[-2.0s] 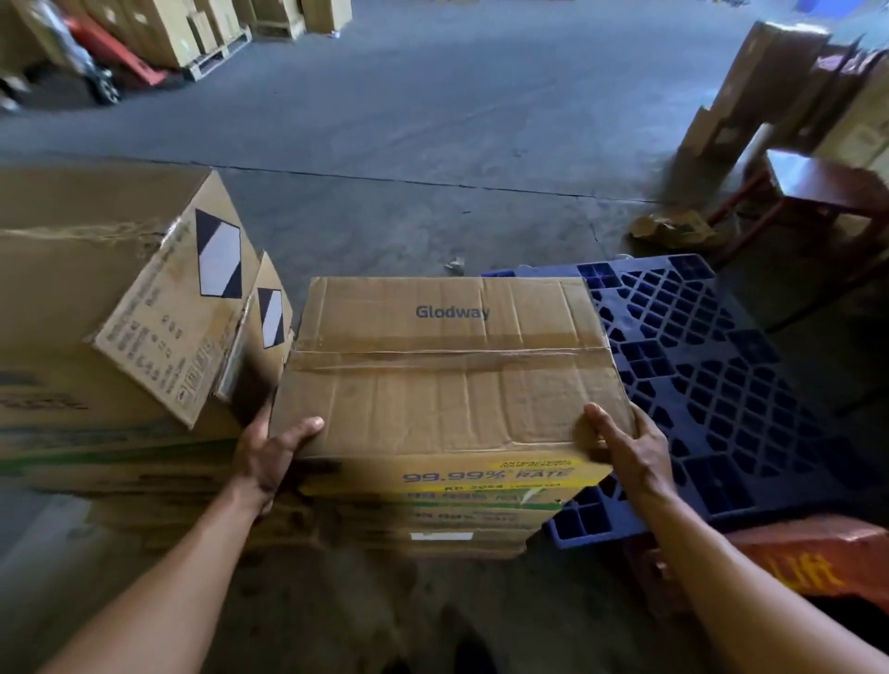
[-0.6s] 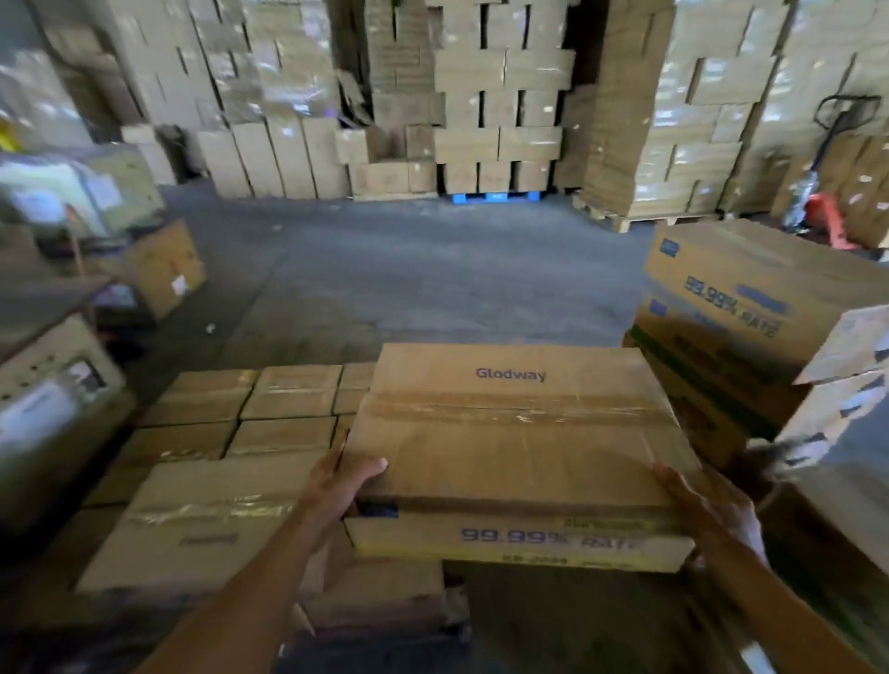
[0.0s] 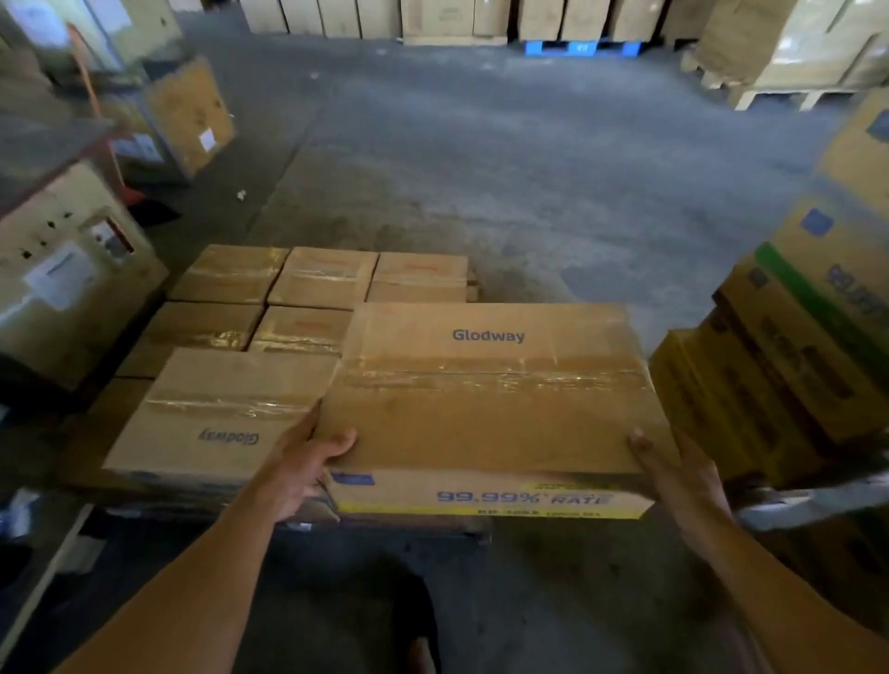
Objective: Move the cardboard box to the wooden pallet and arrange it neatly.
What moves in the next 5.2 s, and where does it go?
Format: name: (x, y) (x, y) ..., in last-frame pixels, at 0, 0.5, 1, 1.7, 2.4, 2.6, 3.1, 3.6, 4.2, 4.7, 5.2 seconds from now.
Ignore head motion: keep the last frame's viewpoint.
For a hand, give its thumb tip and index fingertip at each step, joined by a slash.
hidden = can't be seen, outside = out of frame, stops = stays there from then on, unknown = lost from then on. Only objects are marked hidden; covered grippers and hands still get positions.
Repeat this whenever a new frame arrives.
cardboard box with yellow stripe: (492, 400) (445, 399) (429, 422) (426, 436) stops
cardboard box with green stripe: outside outside outside outside outside outside outside outside outside outside (572, 300)
left hand: (360, 438)/(339, 406) (348, 430)/(334, 406) (337, 451)/(316, 425) (341, 467)/(320, 426) (484, 353)/(477, 334) (615, 358)/(612, 336) outside outside outside (757, 390)/(716, 320) (376, 305)/(340, 253)
right hand: (632, 430)/(646, 423) (527, 416)/(547, 417) (508, 441)/(536, 442) (506, 467)/(533, 475) (646, 417)/(677, 431) (825, 478)/(846, 502) outside outside outside outside (783, 402)/(833, 386)

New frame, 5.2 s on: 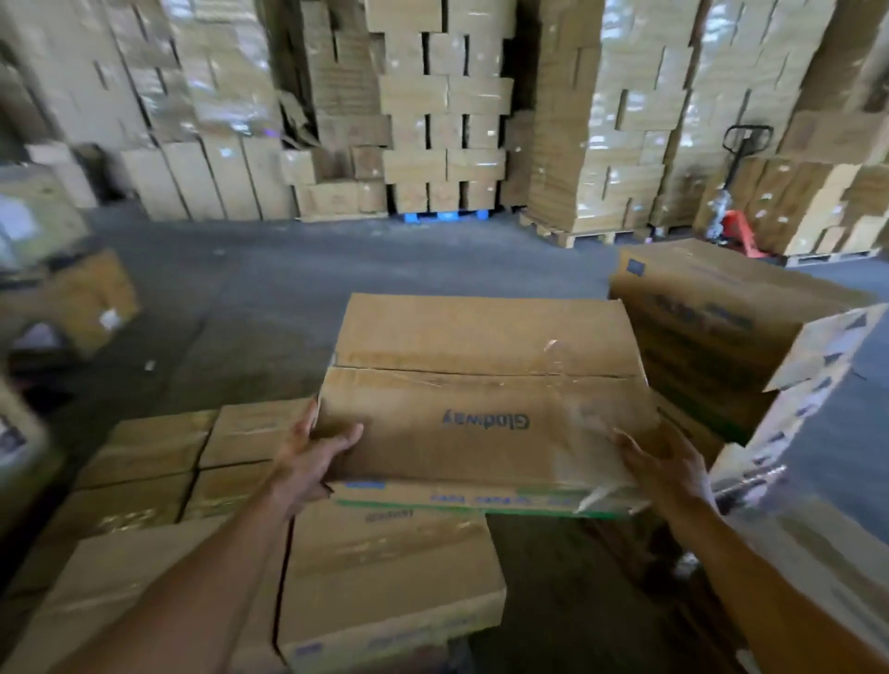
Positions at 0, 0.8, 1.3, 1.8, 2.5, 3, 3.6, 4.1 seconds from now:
cardboard box with green stripe: (486, 396) (75, 332) (121, 363) (188, 414) (187, 448) (167, 444) (162, 379) (162, 379)
left hand: (361, 426)/(319, 396) (38, 400)/(29, 364) (89, 428)/(71, 403) (141, 471)/(133, 449) (127, 519)/(116, 496) (123, 514)/(102, 499) (160, 414)/(152, 400) (409, 367)/(398, 342)
right hand: (609, 430)/(636, 417) (262, 358)/(296, 364) (245, 381)/(270, 386) (275, 450)/(290, 446) (267, 486)/(291, 482) (262, 490)/(289, 476) (291, 408)/(323, 397) (599, 425)/(632, 424)

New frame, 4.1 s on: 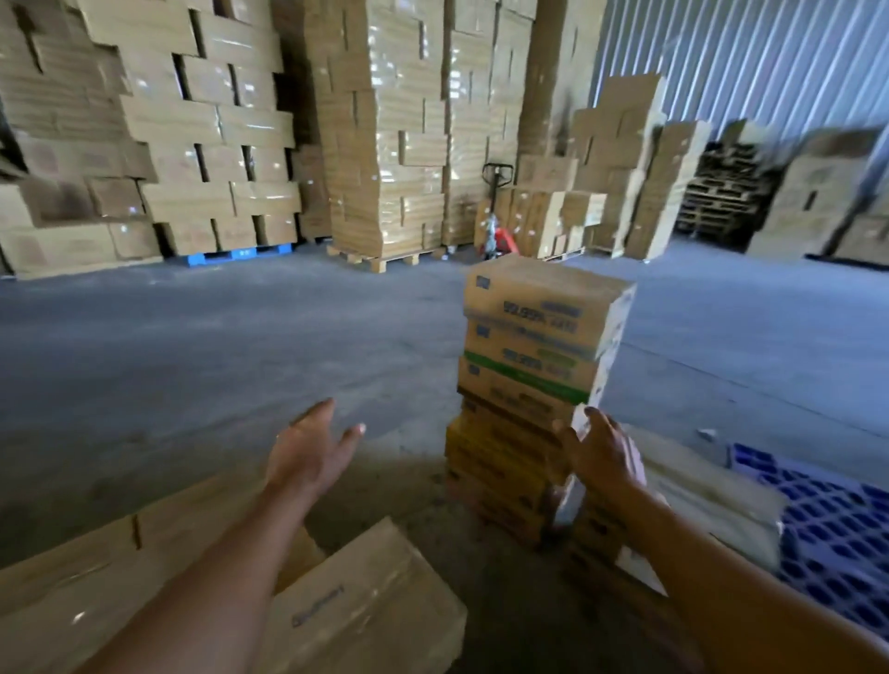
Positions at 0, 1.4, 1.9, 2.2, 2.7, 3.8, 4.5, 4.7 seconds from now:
cardboard box with blue-gray stripe: (694, 500) (687, 479) (700, 477) (738, 481) (746, 471) (287, 427) (269, 471) (271, 494)
left hand: (360, 423)/(329, 400) (631, 474)/(599, 451) (638, 459)/(604, 460) (659, 470)/(622, 457) (666, 487)/(575, 471) (146, 515)/(92, 517) (177, 568)/(152, 550) (185, 593)/(161, 577)
right hand: (559, 418)/(575, 409) (746, 524)/(787, 544) (783, 507)/(803, 526) (839, 509)/(857, 524) (849, 473)/(835, 464) (399, 394)/(411, 388) (348, 440)/(360, 436) (349, 468)/(361, 462)

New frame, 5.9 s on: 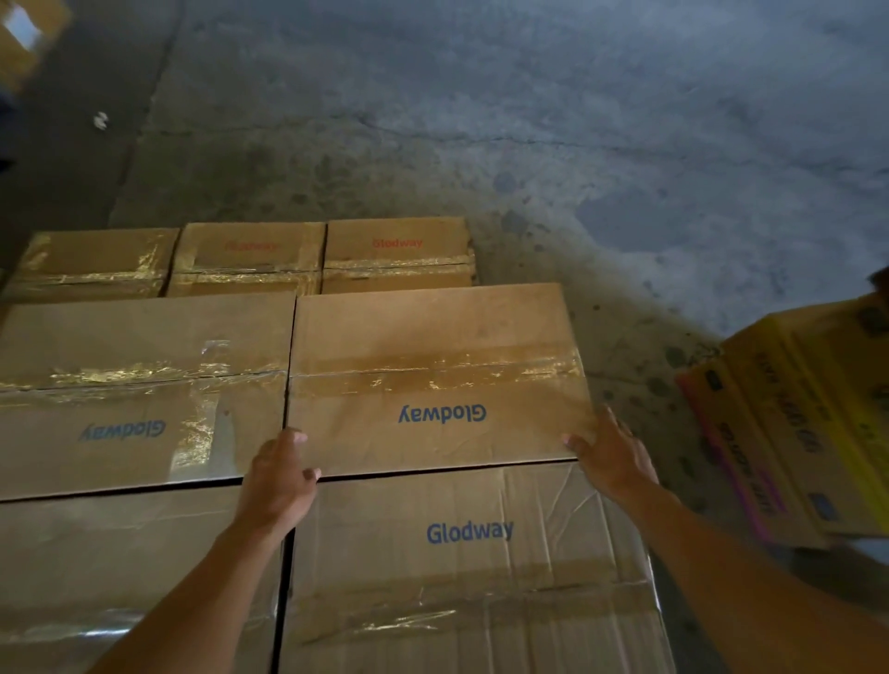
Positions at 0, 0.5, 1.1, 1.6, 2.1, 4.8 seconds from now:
left hand: (318, 471)/(302, 439) (425, 478)/(400, 428) unknown
right hand: (564, 430)/(594, 407) (802, 505)/(816, 472) unknown

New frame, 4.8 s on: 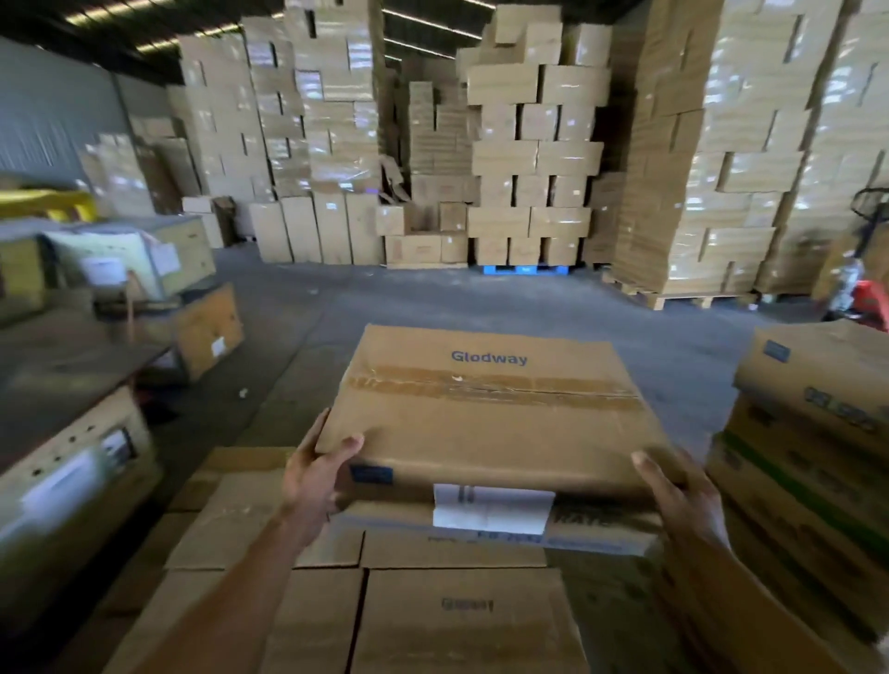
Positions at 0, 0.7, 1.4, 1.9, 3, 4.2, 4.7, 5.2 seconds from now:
cardboard box with white label: (489, 424) (275, 366) (292, 379) (308, 435) (290, 434) stops
left hand: (362, 436)/(336, 412) (179, 389)/(169, 375) (228, 404)/(218, 396) (249, 458)/(242, 449) (266, 456)/(265, 446) outside outside outside
right hand: (635, 456)/(645, 452) (355, 380)/(366, 382) (351, 392)/(368, 384) (362, 454)/(378, 448) (359, 450)/(385, 443) outside outside outside

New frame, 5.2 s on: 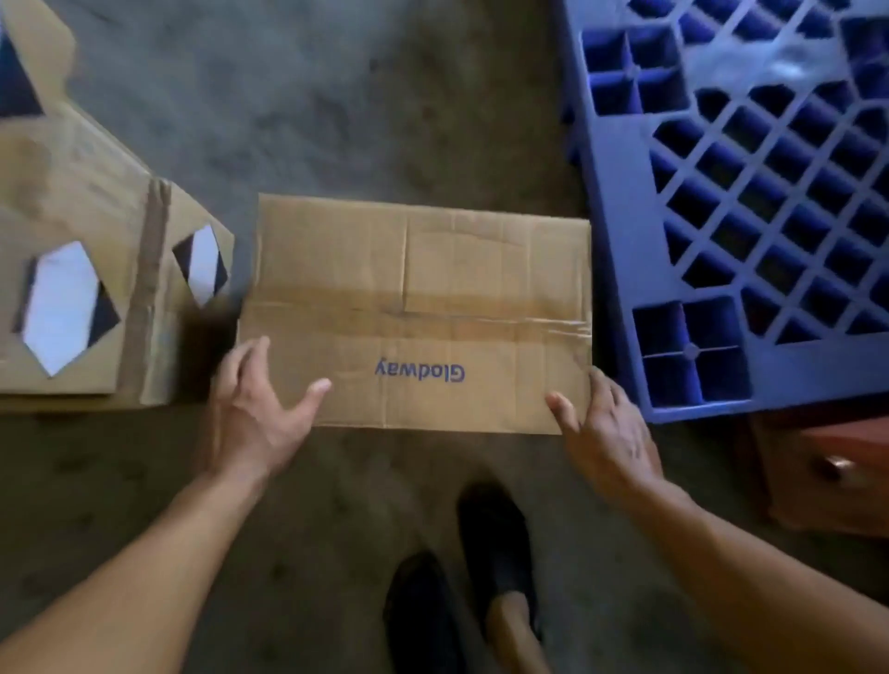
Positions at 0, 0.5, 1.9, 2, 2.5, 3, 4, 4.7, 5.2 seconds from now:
right hand: (553, 389)/(593, 361) (537, 396)/(574, 381) unknown

